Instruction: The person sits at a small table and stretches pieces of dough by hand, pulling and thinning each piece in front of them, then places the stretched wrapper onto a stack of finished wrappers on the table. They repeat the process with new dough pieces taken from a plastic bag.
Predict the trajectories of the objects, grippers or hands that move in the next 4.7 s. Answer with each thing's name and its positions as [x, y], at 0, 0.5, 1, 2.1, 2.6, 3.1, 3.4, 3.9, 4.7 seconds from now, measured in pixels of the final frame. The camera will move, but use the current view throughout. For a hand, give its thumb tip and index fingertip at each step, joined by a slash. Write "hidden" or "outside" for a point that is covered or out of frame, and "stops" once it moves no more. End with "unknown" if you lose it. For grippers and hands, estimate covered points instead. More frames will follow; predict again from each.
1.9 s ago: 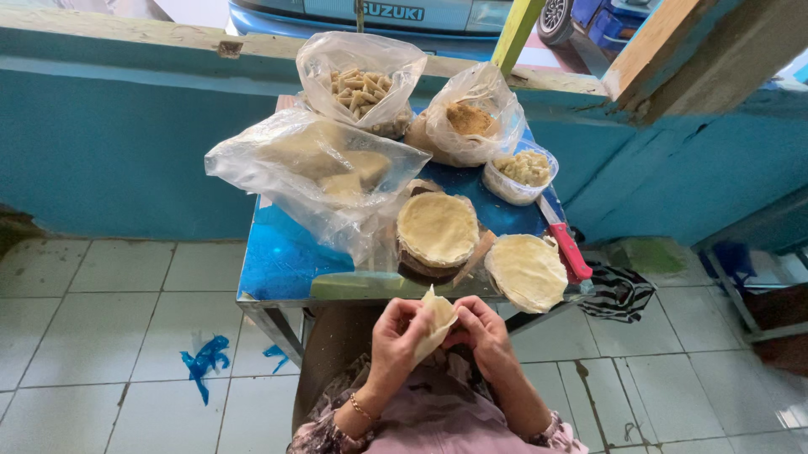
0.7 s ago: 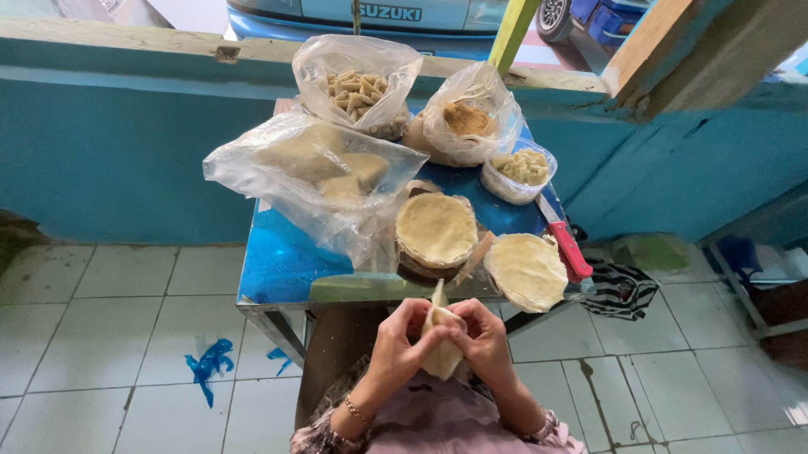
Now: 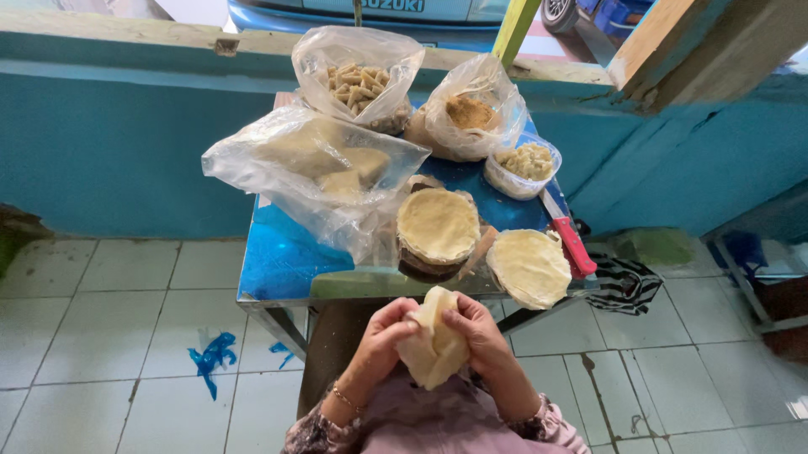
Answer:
thin round dough wrapper: [427, 338] [403, 315] [360, 286] [342, 304] [410, 312] [440, 228] [438, 226] [438, 226] [341, 288]
thin round dough wrapper: hidden [461, 309] [452, 253] [439, 225] [438, 223] hidden hidden hidden hidden
left hand: [415, 323]/[420, 318] [381, 291]/[392, 297] [314, 277]/[327, 275] [338, 281]/[346, 286] [404, 282]/[416, 278] [426, 225]/[433, 222] [416, 240]/[425, 234] [411, 248]/[420, 238] [329, 262]/[338, 253]
right hand: [448, 309]/[438, 300] [483, 289]/[484, 285] [494, 217]/[491, 212] [460, 211]/[471, 191] [439, 290]/[432, 290] [472, 237]/[457, 223] [465, 262]/[455, 238] [461, 269]/[450, 242] [474, 237]/[469, 238]

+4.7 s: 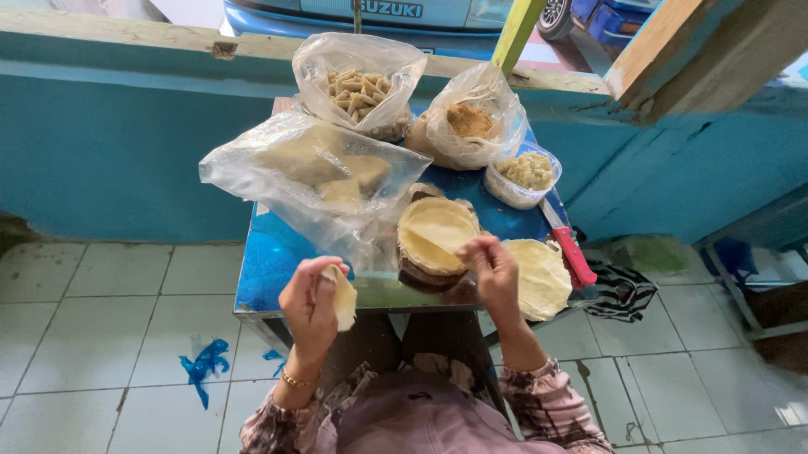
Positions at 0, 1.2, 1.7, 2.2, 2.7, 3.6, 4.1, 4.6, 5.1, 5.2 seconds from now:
thin round dough wrapper: [340, 298] [417, 385] [408, 369] [396, 358] [392, 355] [415, 338] [430, 330] [415, 351] [442, 215] [445, 201]
thin round dough wrapper: hidden [467, 345] [505, 221] [440, 225] [439, 228] [438, 231] [438, 231] [438, 231] hidden hidden
left hand: [328, 271]/[337, 262] [433, 338]/[454, 337] [425, 323]/[431, 331] [412, 311]/[417, 318] [408, 308]/[414, 313] [398, 285]/[418, 290] [422, 302]/[427, 293] [437, 311]/[435, 309] [425, 202]/[422, 196] [423, 207]/[419, 206]
right hand: [473, 245]/[468, 246] [491, 304]/[483, 302] [521, 196]/[517, 193] [448, 260]/[433, 246] [437, 271]/[434, 253] [428, 337]/[432, 331] [438, 323]/[433, 324] [424, 338]/[422, 315] [468, 206]/[464, 197] [463, 217]/[455, 208]

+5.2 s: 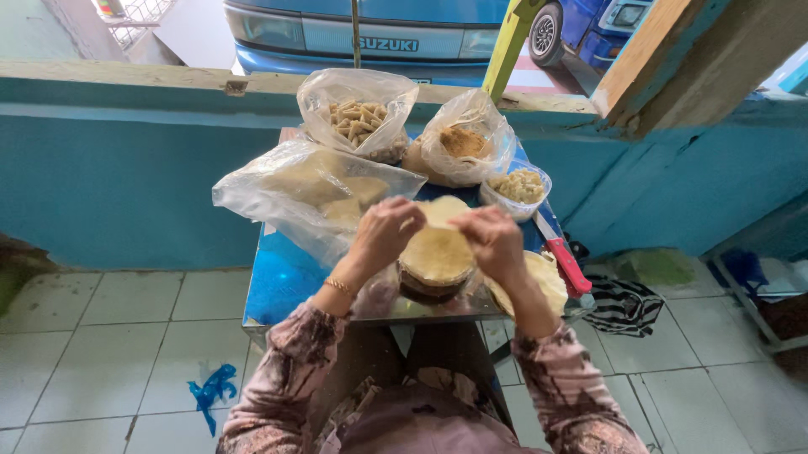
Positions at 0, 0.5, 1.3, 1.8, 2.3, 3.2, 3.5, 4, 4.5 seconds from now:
thin round dough wrapper: [442, 217] [437, 246] stops
bunch of stuck-together dough wrappers: [530, 286] [530, 286] [530, 286] [525, 284] [515, 285] [458, 338] [454, 348] [449, 345] [443, 352]
left hand: [422, 224]/[418, 223] [417, 266]/[420, 265] [440, 281]/[440, 250] [505, 329]/[509, 322] [516, 322]/[514, 320] [449, 365]/[450, 355] [449, 350]/[446, 334] [450, 350]/[452, 343] [426, 333]/[436, 322]
right hand: [461, 232]/[453, 224] [462, 284]/[451, 259] [490, 295]/[496, 281] [524, 317]/[527, 308] [521, 319]/[528, 310] [464, 337]/[469, 330] [461, 346]/[469, 342] [456, 347]/[468, 343] [492, 329]/[487, 332]

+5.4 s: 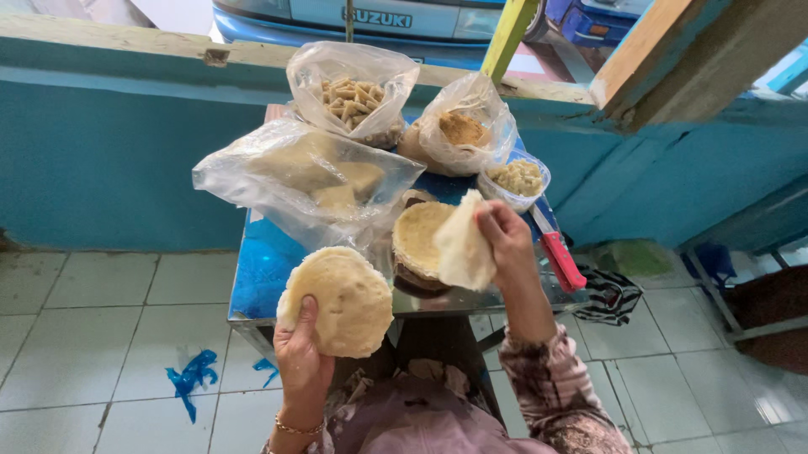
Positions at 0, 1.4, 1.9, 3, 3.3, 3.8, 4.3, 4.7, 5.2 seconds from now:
bunch of stuck-together dough wrappers: [336, 303] [343, 304] [343, 305] [346, 305] [347, 305] [348, 306] [356, 308] [368, 312] [406, 322]
thin round dough wrapper: [463, 245] [435, 236] [516, 154] [436, 238] stops
right hand: [485, 215]/[479, 215] [438, 277]/[428, 259] [502, 158]/[503, 156] [437, 220]/[441, 212] [440, 212]/[445, 207] [447, 202]/[439, 196] [418, 254]/[424, 249] [416, 259]/[418, 254] [421, 373]/[423, 339]

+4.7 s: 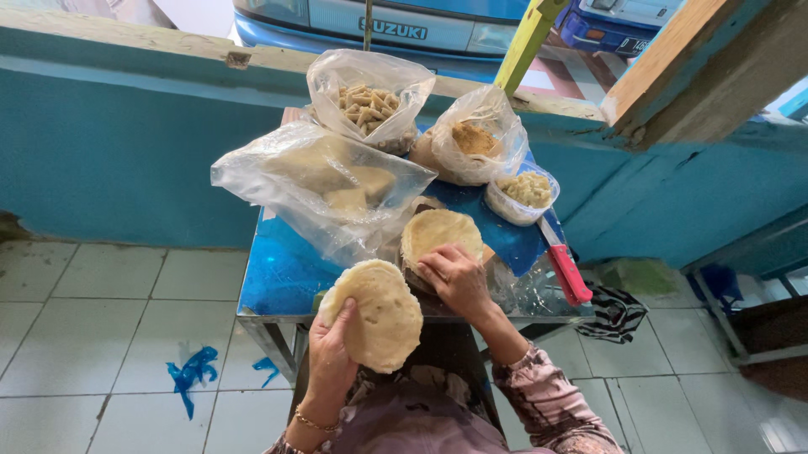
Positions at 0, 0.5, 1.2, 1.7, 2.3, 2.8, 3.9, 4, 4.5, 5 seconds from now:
bunch of stuck-together dough wrappers: [372, 315] [410, 328] [435, 322] [434, 324] [430, 325] [431, 326] [432, 334] [428, 338] [425, 343] [422, 351]
left hand: [349, 301]/[356, 285] [371, 304]/[400, 294] [421, 335]/[418, 329] [422, 334]/[431, 333] [417, 335]/[416, 334] [424, 339]/[422, 334] [430, 343]/[425, 333] [427, 341]/[421, 331] [423, 343]/[421, 335] [418, 334]/[416, 328]
right hand: [422, 266]/[424, 260] [423, 379]/[427, 345] [424, 343]/[441, 326] [436, 338]/[443, 327] [442, 337]/[444, 330] [443, 335]/[444, 334] [439, 341]/[448, 339] [434, 345]/[445, 344] [437, 346]/[441, 335] [438, 346]/[441, 342]

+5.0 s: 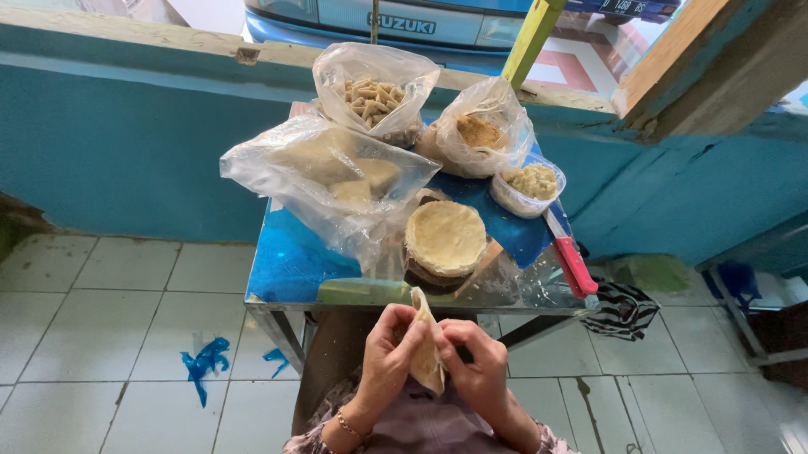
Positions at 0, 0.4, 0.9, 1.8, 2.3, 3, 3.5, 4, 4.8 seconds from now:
left hand: [423, 325]/[421, 320] [427, 333]/[426, 330] [430, 335]/[421, 325] [419, 332]/[417, 315] [423, 329]/[422, 325] [416, 342]/[417, 332] [419, 328]/[422, 325] [426, 337]/[422, 329] [406, 331]/[407, 312]
right hand: [442, 337]/[445, 333] [437, 341]/[445, 322] [435, 338]/[444, 335] [449, 326]/[454, 322] [453, 329]/[458, 315] [441, 326]/[449, 309] [452, 320]/[454, 315] [450, 325]/[461, 325] [453, 312]/[456, 308]

